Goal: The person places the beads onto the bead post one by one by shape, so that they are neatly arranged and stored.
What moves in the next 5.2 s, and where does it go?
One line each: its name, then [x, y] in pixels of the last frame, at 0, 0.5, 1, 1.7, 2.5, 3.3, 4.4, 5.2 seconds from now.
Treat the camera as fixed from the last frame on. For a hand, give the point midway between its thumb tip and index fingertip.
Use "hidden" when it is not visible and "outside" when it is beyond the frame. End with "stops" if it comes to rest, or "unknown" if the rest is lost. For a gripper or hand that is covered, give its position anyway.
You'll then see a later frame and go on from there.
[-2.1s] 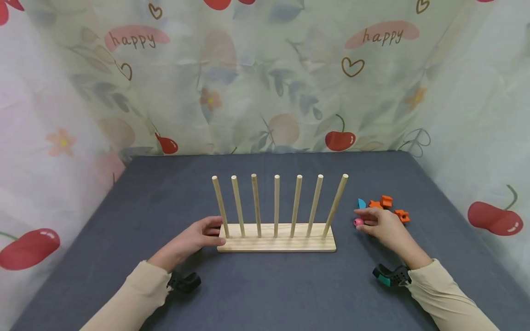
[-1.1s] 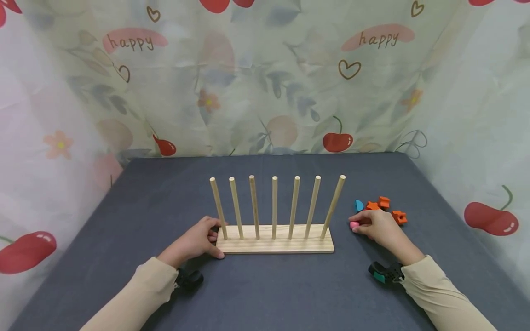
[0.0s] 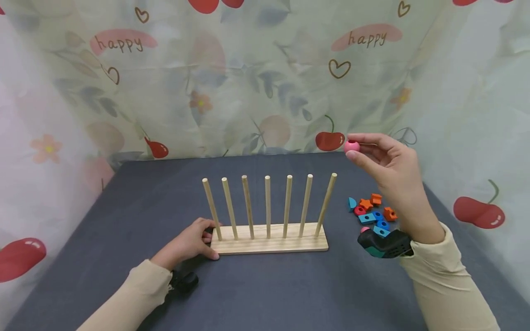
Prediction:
pink round bead: [352, 147] [292, 142] [253, 158] [246, 171] [244, 180] [250, 219] [251, 232] [252, 236]
right hand: [345, 148] [290, 142] [251, 157] [245, 169] [243, 179] [248, 216] [251, 226] [251, 228]

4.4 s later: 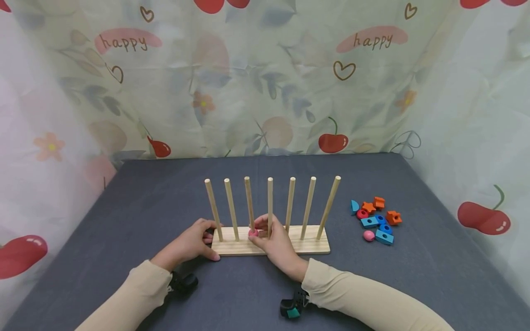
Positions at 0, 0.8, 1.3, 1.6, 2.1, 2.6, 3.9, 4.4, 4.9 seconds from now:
pink round bead: [369, 235] [369, 235] [369, 235] [369, 235] [369, 235] [369, 235] [368, 236] [367, 235] [363, 210]
right hand: [252, 228] [252, 229] [256, 230] [271, 240] [319, 236] [369, 220] [360, 231] [359, 232] [355, 205]

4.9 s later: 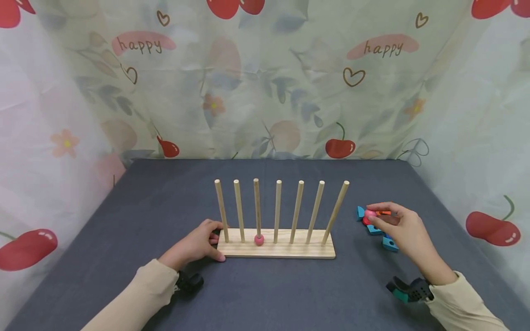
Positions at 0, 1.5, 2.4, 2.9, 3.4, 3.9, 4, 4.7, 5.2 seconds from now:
pink round bead: [370, 215] [286, 160] [259, 167] [256, 176] [256, 178] [256, 195] [256, 198] [258, 228] [258, 233]
right hand: [362, 210] [286, 159] [260, 167] [257, 174] [258, 176] [258, 193] [258, 197] [259, 224] [259, 231]

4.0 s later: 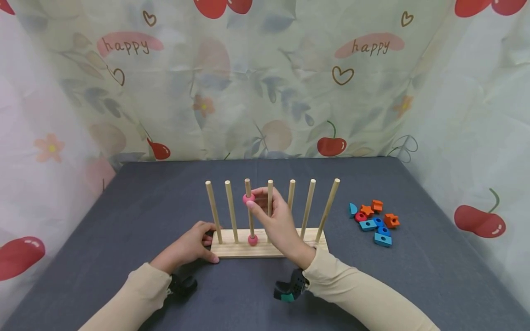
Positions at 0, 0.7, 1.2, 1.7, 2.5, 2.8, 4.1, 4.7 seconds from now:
pink round bead: [248, 199] [251, 228] [252, 234] stops
right hand: [250, 197] [252, 225] [252, 231] [252, 231] [260, 234] [269, 242] [375, 216] [374, 232]

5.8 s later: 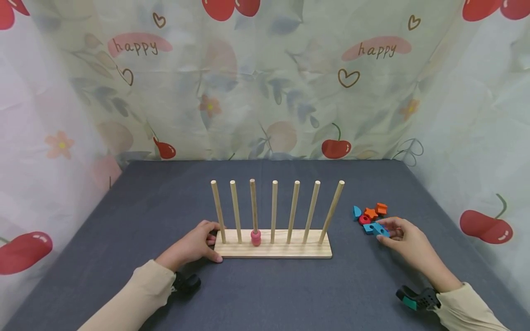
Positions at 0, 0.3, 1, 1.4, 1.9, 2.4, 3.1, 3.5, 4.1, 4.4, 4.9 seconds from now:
light blue semicircle bead: [380, 230] [370, 211] [355, 184] [332, 174] [301, 164] [283, 170] [274, 181] [274, 192] [274, 218] [274, 228] [273, 233]
right hand: [371, 227] [364, 210] [350, 184] [328, 175] [300, 165] [283, 170] [275, 180] [274, 191] [273, 216] [273, 224] [273, 230]

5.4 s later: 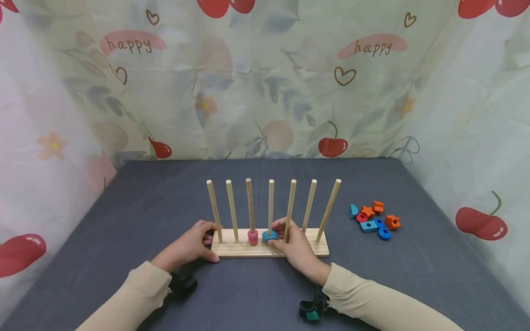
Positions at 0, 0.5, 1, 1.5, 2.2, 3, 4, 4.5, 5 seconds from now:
right hand: [271, 232] [271, 233] [271, 234] [270, 233] [295, 245] [354, 204] [346, 201] [345, 206] [346, 208]

